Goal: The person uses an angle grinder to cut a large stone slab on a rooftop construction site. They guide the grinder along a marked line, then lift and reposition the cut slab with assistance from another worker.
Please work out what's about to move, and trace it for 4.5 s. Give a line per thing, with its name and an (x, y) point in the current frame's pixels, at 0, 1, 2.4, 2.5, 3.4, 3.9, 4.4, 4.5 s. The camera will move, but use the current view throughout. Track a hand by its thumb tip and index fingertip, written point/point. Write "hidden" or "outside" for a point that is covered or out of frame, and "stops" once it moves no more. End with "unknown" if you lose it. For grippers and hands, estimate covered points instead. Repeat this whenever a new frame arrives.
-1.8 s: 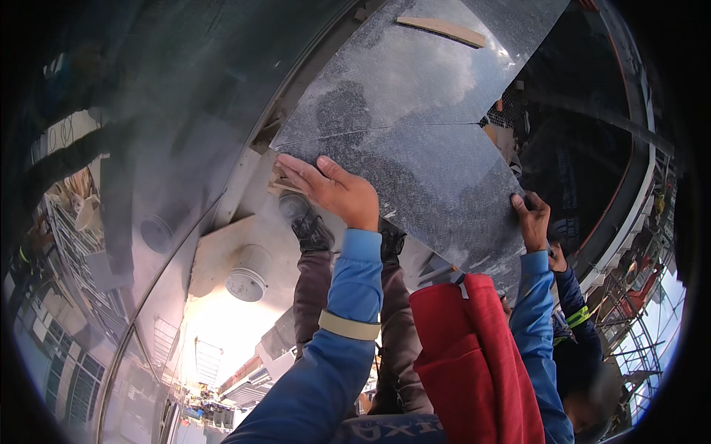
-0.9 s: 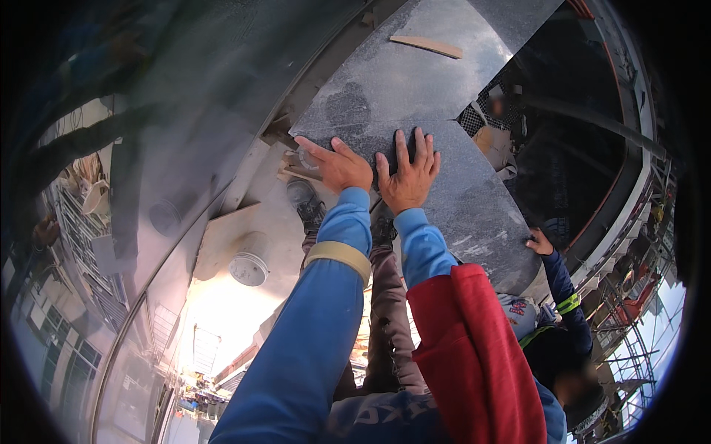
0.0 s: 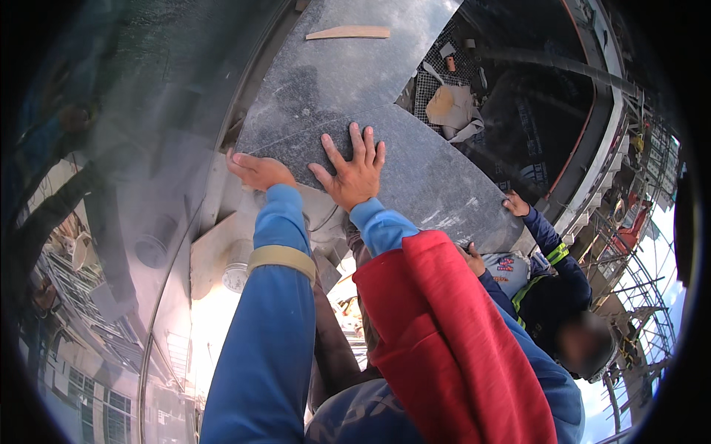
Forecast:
long grey granite slab: (428, 183) (418, 188) (408, 181) (413, 180) (428, 176) (427, 183) (436, 187) (438, 187)
left hand: (234, 159)/(233, 149) (234, 156)/(236, 145) (249, 110)/(243, 112) (249, 110)/(243, 112) (247, 111)/(243, 113) (234, 107)/(224, 110) (231, 103)/(217, 105) (233, 103)/(220, 106)
right hand: (311, 170)/(322, 140) (287, 161)/(286, 136) (284, 134)/(258, 107) (280, 132)/(258, 105) (258, 129)/(252, 100) (272, 154)/(267, 129) (399, 159)/(419, 141) (397, 166)/(417, 147)

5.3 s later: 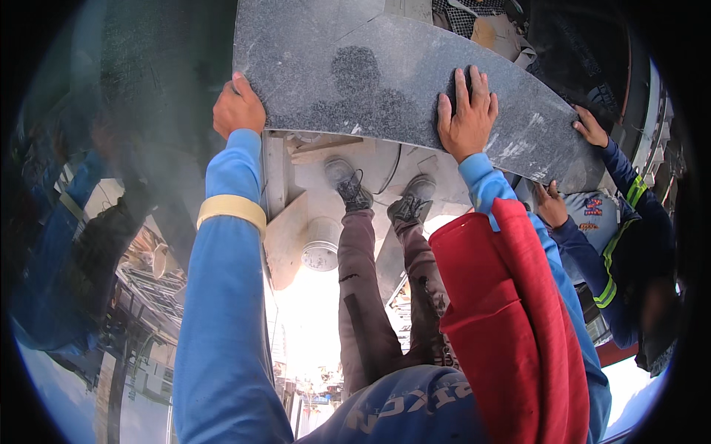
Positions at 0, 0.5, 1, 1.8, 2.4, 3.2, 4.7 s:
long grey granite slab: (455, 94) (467, 119) (428, 127) (449, 170) (506, 185) (521, 289) (521, 289)
left hand: (238, 73)/(234, 82) (224, 70)/(216, 80) (213, 44)/(206, 48) (257, 42)/(218, 28) (210, 15)/(196, 17) (216, 19)/(206, 18) (372, 67)/(356, 24)
right hand: (442, 95)/(458, 69) (479, 60)/(494, 47) (478, 67)/(497, 47) (370, 105)/(407, 65) (429, 177)/(452, 164) (467, 236)/(473, 234) (441, 229)/(449, 220)

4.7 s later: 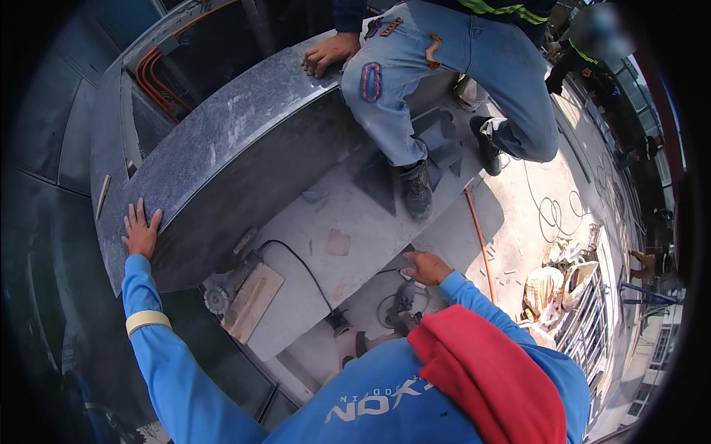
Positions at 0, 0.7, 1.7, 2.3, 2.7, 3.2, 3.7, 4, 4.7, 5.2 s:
long grey granite slab: (217, 133) (238, 99) (224, 134) (202, 162) (213, 156) (232, 163) stops
small grey stone offcut: (314, 198) (314, 198) (314, 198) (314, 198) (314, 198) (314, 198) (314, 198) (314, 198) (322, 211) (147, 123)
left hand: (158, 212)/(139, 200) (206, 115)/(193, 110) (194, 128)/(178, 124) (115, 240)/(107, 243) (113, 248)/(104, 251) (114, 250)/(105, 253) (109, 253)/(103, 252) (107, 253)/(101, 252) (105, 256)/(101, 255) (114, 248)/(106, 253)
right hand: (404, 273)/(405, 258) (265, 124)/(273, 95) (278, 133)/(277, 98) (278, 125)/(274, 94) (170, 135)/(183, 120) (142, 149)/(148, 146) (156, 114)/(156, 120) (139, 130)/(144, 132) (319, 219)/(322, 205) (132, 125)/(137, 114)

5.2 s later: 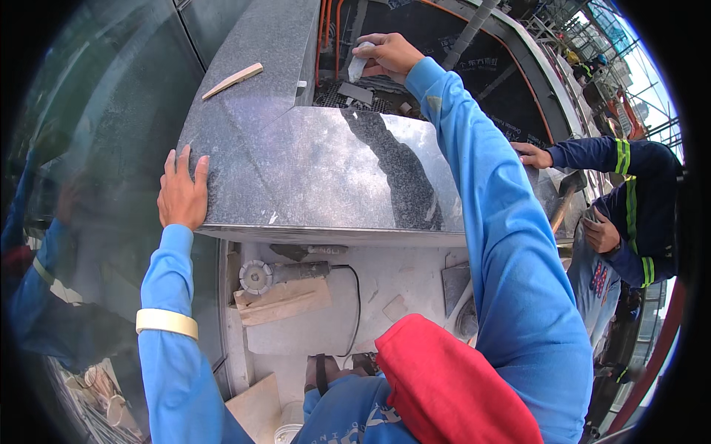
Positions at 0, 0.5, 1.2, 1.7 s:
small grey stone offcut: (359, 63) (298, 199) (404, 275) (404, 275)
left hand: (204, 158)/(185, 147) (187, 152)/(172, 141) (181, 136)/(174, 126) (197, 119)/(187, 114)
right hand: (352, 51)/(358, 42) (358, 236)/(330, 178) (437, 335)/(445, 334) (485, 354)/(490, 355)

